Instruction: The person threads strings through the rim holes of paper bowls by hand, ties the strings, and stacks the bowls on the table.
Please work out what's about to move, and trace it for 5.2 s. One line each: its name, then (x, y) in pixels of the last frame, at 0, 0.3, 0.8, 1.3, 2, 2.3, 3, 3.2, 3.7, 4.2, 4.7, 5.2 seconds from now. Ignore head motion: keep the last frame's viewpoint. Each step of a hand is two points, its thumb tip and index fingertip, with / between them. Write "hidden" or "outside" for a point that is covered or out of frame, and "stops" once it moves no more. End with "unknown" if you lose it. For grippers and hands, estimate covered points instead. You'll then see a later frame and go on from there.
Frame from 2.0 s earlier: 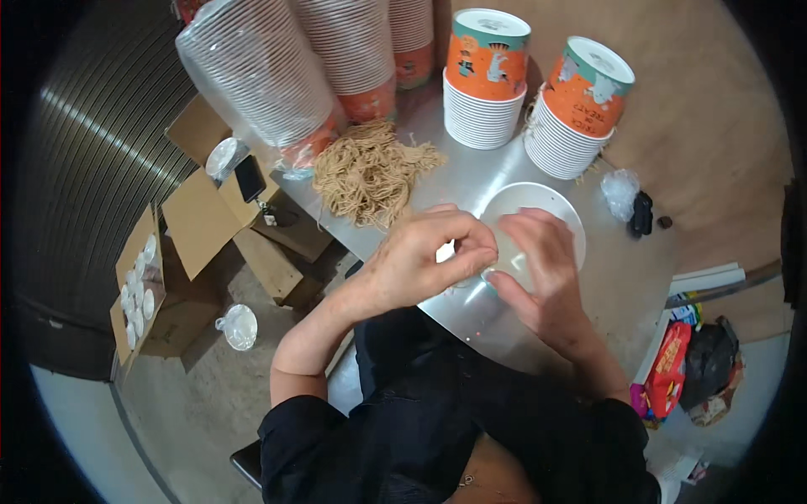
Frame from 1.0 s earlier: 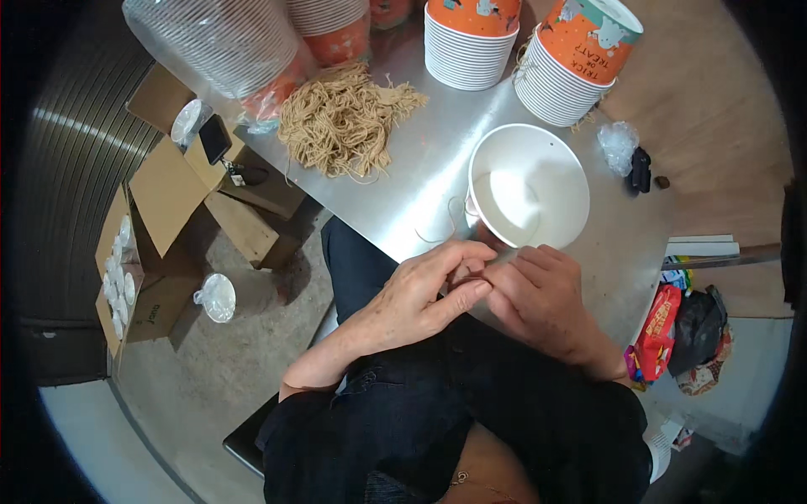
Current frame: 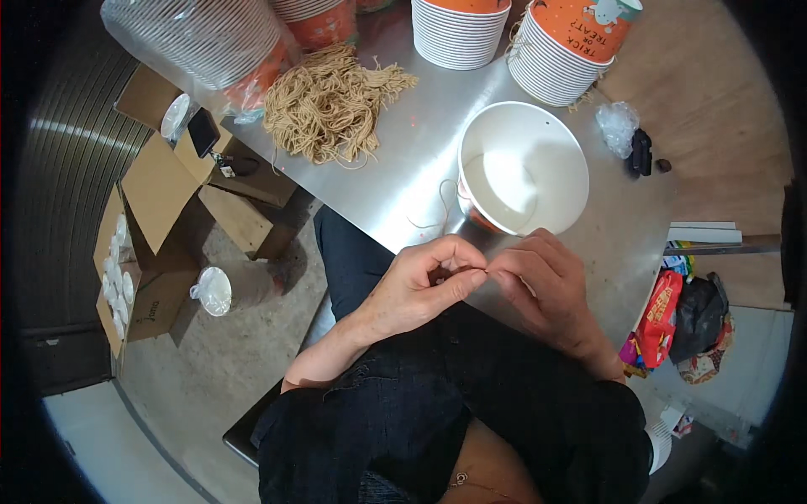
piece of tan twine: (446, 217) (447, 215) (449, 209) (446, 208) (444, 199) (483, 219) (482, 216) (466, 227) (464, 222) (465, 220) (472, 217) (454, 225)
left hand: (480, 277)/(480, 274) (470, 262)/(464, 257) (474, 236)/(462, 240) (478, 238)/(464, 240) (489, 226)/(478, 227) (491, 217)/(479, 218) (490, 210)/(481, 211) (483, 224)/(471, 225) (479, 220)/(471, 218) (478, 221)/(471, 216) (473, 222)/(466, 218) (462, 233)/(466, 233)
right hand: (497, 274)/(499, 265) (526, 247)/(527, 221) (524, 239)/(519, 224) (530, 238)/(522, 224) (537, 228)/(529, 211) (542, 216)/(534, 202) (537, 227)/(527, 209) (523, 240)/(515, 221) (517, 205)/(505, 189) (515, 198)/(508, 184) (521, 190)/(516, 181) (479, 247)/(471, 232)

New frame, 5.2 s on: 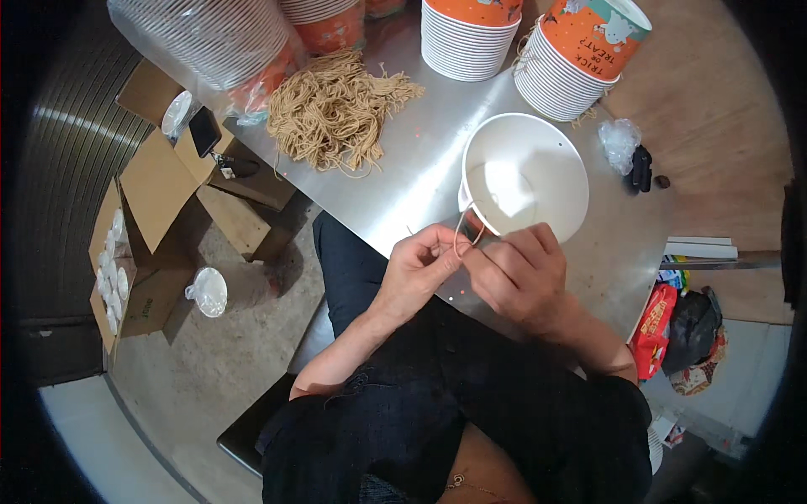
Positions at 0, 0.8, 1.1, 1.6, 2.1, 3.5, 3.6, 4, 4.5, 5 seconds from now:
piece of tan twine: (458, 239) (459, 243) (455, 242) (455, 239) (461, 238) (475, 244) stops
left hand: (465, 247)/(469, 247) (450, 251)/(451, 240) (453, 249)/(456, 242) (461, 247)/(456, 233) (462, 243)/(459, 236) (467, 237)/(480, 240) (468, 238)/(480, 241) (467, 242)/(470, 243) (466, 248)/(468, 246) (465, 254)/(467, 253)
right hand: (482, 262)/(475, 248) (496, 231)/(490, 216) (470, 233)/(462, 225) (478, 223)/(480, 220) (474, 241)/(480, 233) (482, 252)/(481, 239) (482, 253)/(481, 240) (488, 247)/(486, 231) (500, 244)/(497, 234) (512, 235)/(511, 224)

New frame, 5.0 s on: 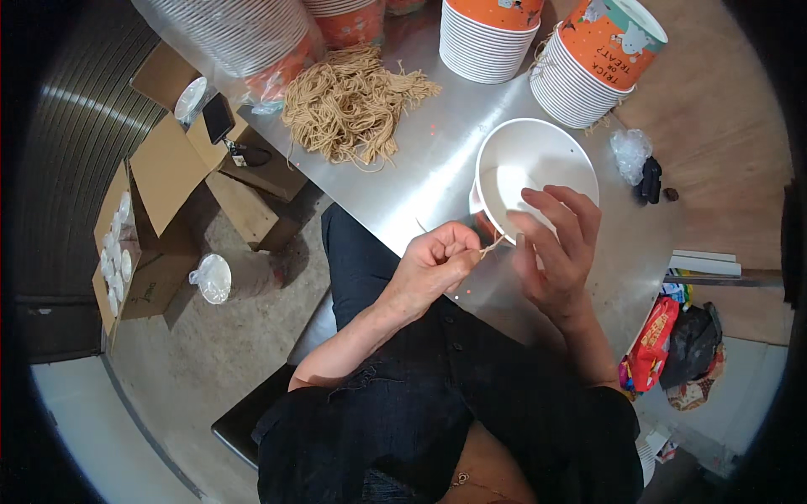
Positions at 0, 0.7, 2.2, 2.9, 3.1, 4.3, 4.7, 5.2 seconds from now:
orange Halloween paper bowl: (535, 183) (536, 185) (561, 214) (569, 204) (564, 205) (544, 169) stops
piece of tan twine: (485, 249) (488, 251) (488, 242) (505, 205) (502, 198) (501, 185) (501, 184) (507, 182)
left hand: (475, 253)/(476, 252) (478, 267)/(477, 247) (394, 211)/(388, 200) (379, 201)/(377, 194) (376, 200)/(373, 193) (466, 209)/(464, 206) (479, 229)/(476, 222) (474, 251)/(479, 229)
right hand: (522, 237)/(521, 226) (497, 252)/(504, 248) (589, 289)/(588, 280) (622, 231)/(620, 221) (618, 218)/(614, 206) (550, 243)/(544, 203) (517, 247)/(520, 235) (507, 256)/(511, 250)

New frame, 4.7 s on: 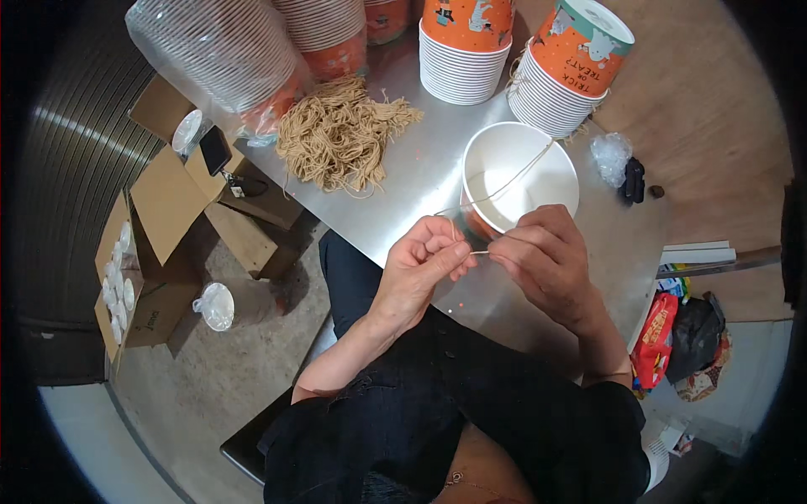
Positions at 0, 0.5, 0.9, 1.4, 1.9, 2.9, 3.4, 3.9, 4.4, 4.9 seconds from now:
piece of tan twine: (479, 202) (485, 199) (486, 202) (480, 180) (484, 163) (533, 144) (525, 151) (513, 152) (511, 158) (504, 161)
left hand: (462, 244)/(459, 238) (459, 265)/(462, 245) (440, 230)/(437, 225) (452, 210)/(448, 201) (475, 207)/(470, 200) (480, 179)/(477, 174) (484, 186)/(480, 181) (483, 190)/(478, 184) (473, 205)/(471, 197) (467, 212)/(465, 202)
right hand: (499, 258)/(499, 246) (491, 267)/(492, 261) (498, 239)/(499, 225) (488, 227)/(489, 208) (522, 219)/(514, 192) (540, 197)/(511, 164) (523, 203)/(495, 170) (517, 207)/(493, 172) (504, 222)/(480, 184) (498, 225)/(474, 200)

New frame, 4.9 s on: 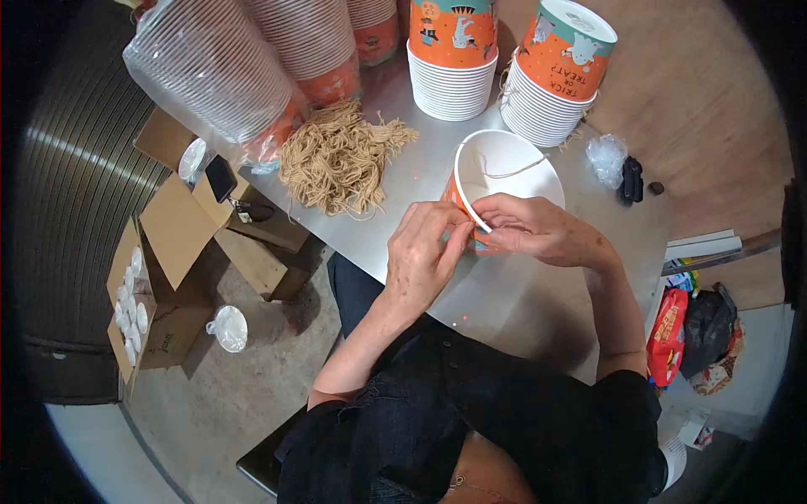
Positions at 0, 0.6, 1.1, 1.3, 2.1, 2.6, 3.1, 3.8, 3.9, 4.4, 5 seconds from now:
orange Halloween paper bowl: (504, 193) (504, 204) (503, 205) (501, 211) (498, 204) (498, 204) (487, 199) (478, 201) stops
piece of tan twine: (494, 175) (493, 186) (481, 197) (479, 203) (475, 213) (473, 201) (468, 198) (458, 205) (457, 207) (458, 206) (464, 211)
left hand: (463, 228)/(459, 219) (462, 245)/(456, 238) (450, 251)/(448, 243) (463, 262)/(459, 252) (454, 266)/(456, 261) (449, 264)/(454, 255) (451, 263)/(459, 257) (447, 265)/(455, 257) (447, 267)/(456, 257) (451, 268)/(455, 258) (454, 267)/(448, 257)
right hand: (492, 239)/(468, 216) (480, 238)/(482, 237) (550, 200)/(552, 190) (519, 212)/(519, 205) (473, 277)/(469, 260) (486, 240)/(472, 227) (477, 255)/(465, 247) (475, 249)/(470, 241) (473, 254)/(467, 246) (470, 253)/(468, 241) (465, 255)/(467, 247)

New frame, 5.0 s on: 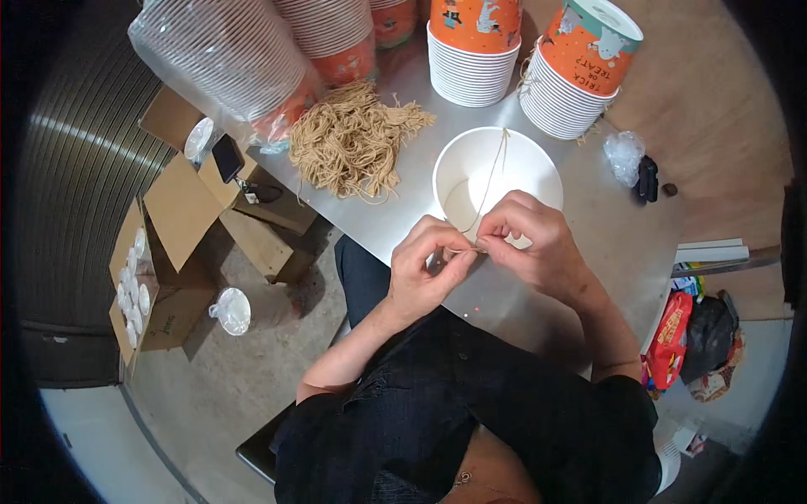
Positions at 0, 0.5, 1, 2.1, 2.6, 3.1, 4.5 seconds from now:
orange Halloween paper bowl: (497, 189) (498, 190) (498, 190) (498, 190) (488, 190) (490, 190) (529, 149)
piece of tan twine: (485, 199) (488, 199) (487, 199) (489, 204) (480, 201) (481, 195) (583, 141)
left hand: (471, 257)/(466, 246) (469, 249)/(470, 247) (459, 246)/(472, 247) (464, 256)/(469, 253) (460, 257)/(462, 250) (463, 263)/(460, 232) (426, 217)/(426, 193)
right hand: (485, 245)/(488, 237) (485, 259)/(483, 248) (485, 252)/(483, 243) (485, 255)/(483, 246) (501, 247)/(498, 239) (478, 260)/(473, 247) (595, 143)/(593, 137)

